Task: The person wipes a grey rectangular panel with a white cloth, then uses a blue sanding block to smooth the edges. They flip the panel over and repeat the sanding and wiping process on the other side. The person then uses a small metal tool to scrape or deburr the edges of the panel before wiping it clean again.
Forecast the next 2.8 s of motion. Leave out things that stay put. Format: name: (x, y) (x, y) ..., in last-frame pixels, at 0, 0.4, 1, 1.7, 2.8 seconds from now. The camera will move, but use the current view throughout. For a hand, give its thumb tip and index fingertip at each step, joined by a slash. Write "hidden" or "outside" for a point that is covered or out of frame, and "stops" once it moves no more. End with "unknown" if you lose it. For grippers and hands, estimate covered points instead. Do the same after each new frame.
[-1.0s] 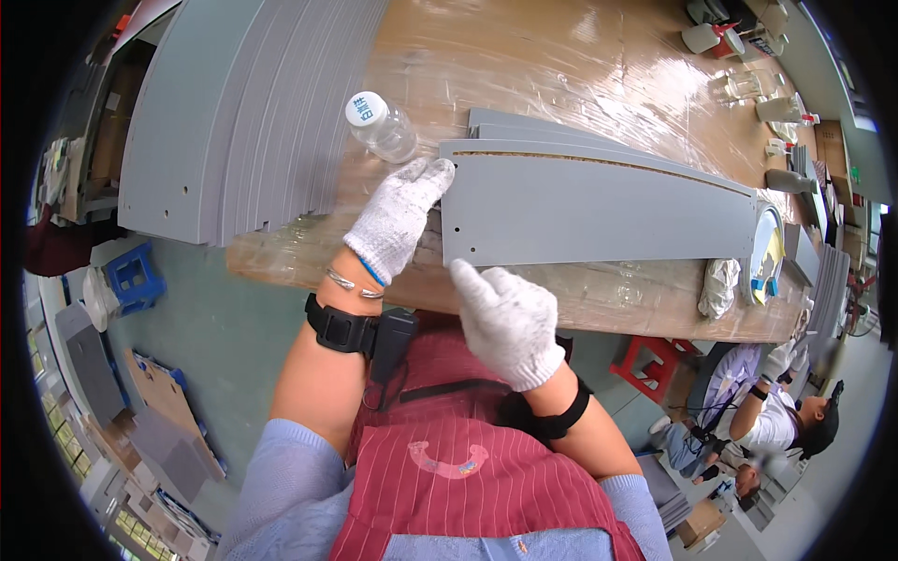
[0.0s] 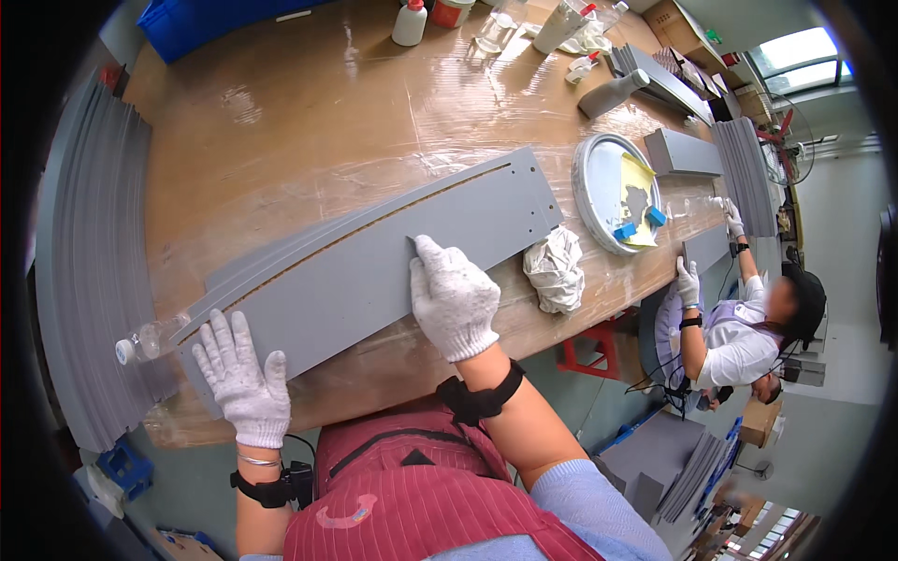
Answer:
thin metal scraper blade: (411, 247) (571, 210) (567, 213) (567, 213) hidden
left hand: (274, 351)/(234, 313) (167, 381)/(150, 380) (195, 325)/(169, 319) (197, 332)/(171, 323) (309, 267)/(265, 243)
right hand: (419, 264)/(420, 239) (579, 211)/(585, 198) (613, 243)/(636, 228) (639, 231)/(652, 226) (474, 149)/(469, 116)

